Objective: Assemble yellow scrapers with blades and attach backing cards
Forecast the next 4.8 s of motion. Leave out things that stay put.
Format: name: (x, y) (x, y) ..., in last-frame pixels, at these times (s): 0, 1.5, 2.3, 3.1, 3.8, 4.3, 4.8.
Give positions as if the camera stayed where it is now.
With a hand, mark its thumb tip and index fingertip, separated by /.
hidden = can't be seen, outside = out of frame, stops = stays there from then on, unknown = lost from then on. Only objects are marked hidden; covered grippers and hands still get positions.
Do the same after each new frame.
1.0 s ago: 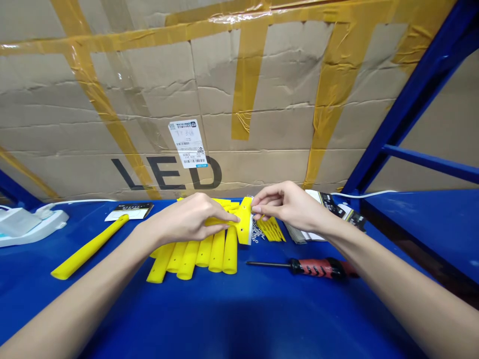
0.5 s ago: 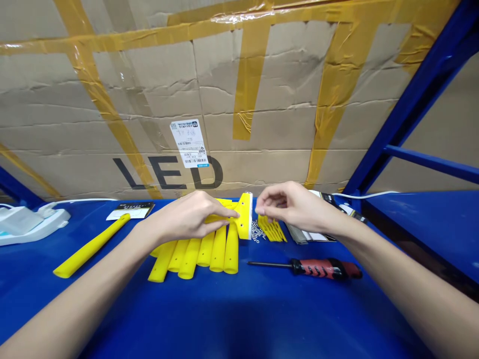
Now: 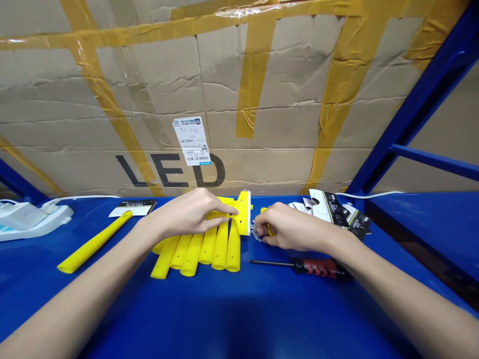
yellow scraper with blade: (237, 211) (232, 211) (240, 229) (238, 219) (231, 218) stops
left hand: (228, 219)/(238, 214) (225, 219)/(236, 215) (232, 231)/(246, 230) (231, 225)/(242, 219) (224, 223)/(234, 219) stops
right hand: (269, 238)/(266, 241) (267, 237)/(265, 240) (261, 211)/(264, 214) (260, 216)/(250, 216) (267, 235)/(267, 240) stops

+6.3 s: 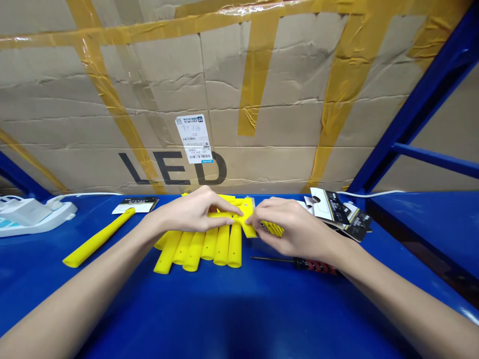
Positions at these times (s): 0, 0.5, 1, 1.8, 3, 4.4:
yellow scraper with blade: (239, 218) (246, 214) (254, 217) (212, 227) (210, 226) (218, 241)
left hand: (234, 222)/(244, 217) (240, 221)/(252, 216) (227, 227)/(269, 231) (234, 215)/(232, 195) (229, 219)/(227, 201) (243, 233)/(240, 215)
right hand: (260, 226)/(255, 234) (264, 206)/(270, 215) (262, 225)/(264, 220) (283, 232)/(279, 236) (287, 242)/(273, 240) (273, 222)/(272, 231)

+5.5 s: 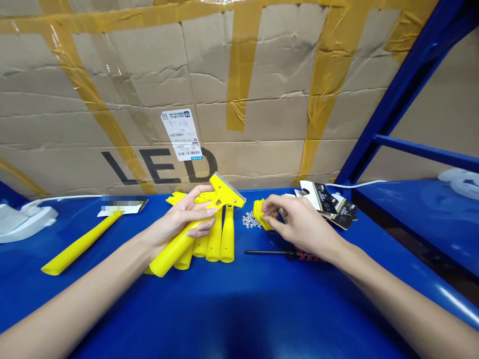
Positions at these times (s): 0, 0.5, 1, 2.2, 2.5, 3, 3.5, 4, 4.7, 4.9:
yellow scraper with blade: (198, 221) (196, 221) (201, 225) (205, 239) (207, 243) (208, 246) (203, 233) (199, 231) stops
red and black screwdriver: (302, 255) (302, 255) (302, 255) (302, 255) (302, 255) (302, 255) (302, 255) (303, 220) (297, 212) (297, 212)
left hand: (219, 211)/(216, 193) (217, 212)/(215, 194) (222, 215)/(220, 196) (236, 229)/(234, 208) (240, 233)/(239, 213) (241, 243)/(240, 218) (230, 221)/(228, 202) (224, 215)/(223, 198) stops
right hand: (269, 216)/(265, 216) (266, 227)/(261, 233) (270, 236)/(264, 245) (249, 208)/(250, 209) (246, 210)/(244, 211) (244, 220)/(249, 197) (285, 234)/(287, 228) (314, 233)/(299, 226) (303, 217)/(294, 207) (303, 217)/(293, 207)

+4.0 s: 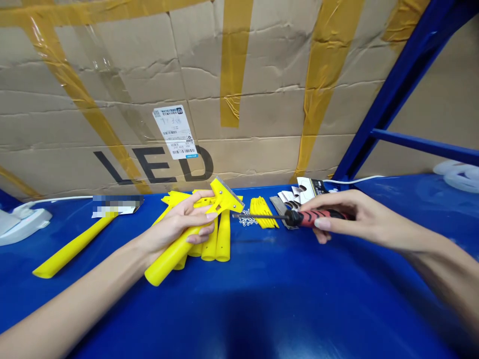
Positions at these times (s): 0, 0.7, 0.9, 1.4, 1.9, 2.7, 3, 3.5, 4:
yellow scraper with blade: (193, 230) (191, 228) (191, 228) (190, 228) (195, 235) (198, 239) stops
red and black screwdriver: (299, 217) (292, 209) (292, 209) (292, 208) (287, 200) (285, 200) (283, 200) (287, 203) (281, 202)
left hand: (218, 214)/(218, 197) (218, 214)/(215, 196) (217, 214)/(215, 196) (217, 213)/(214, 196) (227, 213)/(214, 194) stops
right hand: (310, 231)/(296, 224) (300, 214)/(290, 204) (299, 214)/(289, 204) (298, 210)/(288, 206) (301, 203)/(298, 194) (307, 190)/(309, 187) (305, 194)/(307, 188) (308, 191)/(308, 184) (308, 189)/(309, 190)

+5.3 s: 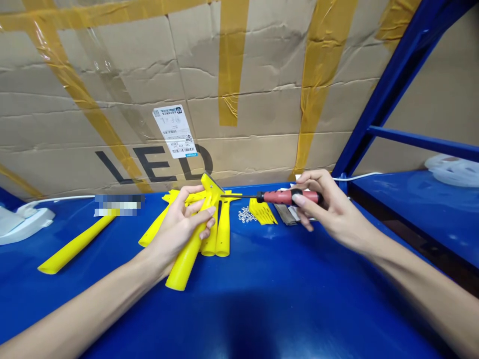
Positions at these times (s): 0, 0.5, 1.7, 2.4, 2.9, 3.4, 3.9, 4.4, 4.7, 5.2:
yellow scraper with blade: (196, 231) (198, 234) (197, 235) (201, 244) (199, 240) stops
red and black screwdriver: (275, 196) (277, 200) (280, 199) (290, 194) (284, 193) (282, 191) (279, 196) (279, 191) (280, 190) (284, 193)
left hand: (224, 208)/(208, 192) (225, 210)/(210, 193) (229, 213)/(213, 194) (232, 216)/(220, 198) (228, 213)/(217, 196) (231, 215)/(217, 196) (225, 213)/(214, 193) (228, 213)/(218, 193) (226, 213)/(218, 194) (227, 211)/(218, 190)
right hand: (296, 193)/(299, 187) (297, 189)/(300, 189) (289, 194)/(294, 195) (300, 194)/(307, 189) (301, 202)/(306, 188) (307, 186)/(311, 178) (305, 183)/(307, 185) (304, 188)/(307, 179) (306, 188)/(308, 174) (311, 177)/(312, 183)

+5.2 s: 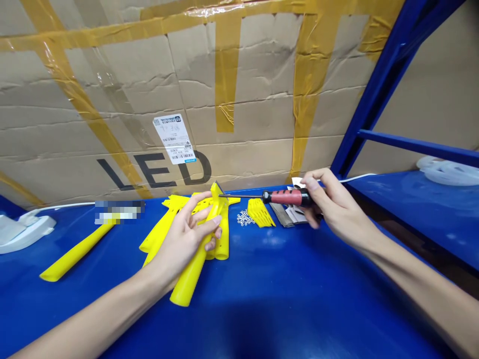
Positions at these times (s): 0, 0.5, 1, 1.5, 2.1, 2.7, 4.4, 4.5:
red and black screwdriver: (278, 196) (272, 195) (278, 196) (276, 195) (276, 197) (282, 200) (294, 238) (292, 244)
left hand: (224, 215)/(216, 195) (223, 214)/(214, 194) (225, 215)/(217, 193) (224, 214)/(216, 194) (225, 214)/(215, 193) (229, 217)/(219, 195) (226, 207)/(225, 210) (228, 207)/(227, 215)
right hand: (303, 181)/(305, 186) (295, 194)/(298, 182) (305, 181)/(308, 185) (301, 186)/(303, 181) (300, 184)/(303, 188) (288, 207)/(291, 197) (289, 246)/(286, 240) (285, 250)/(277, 246)

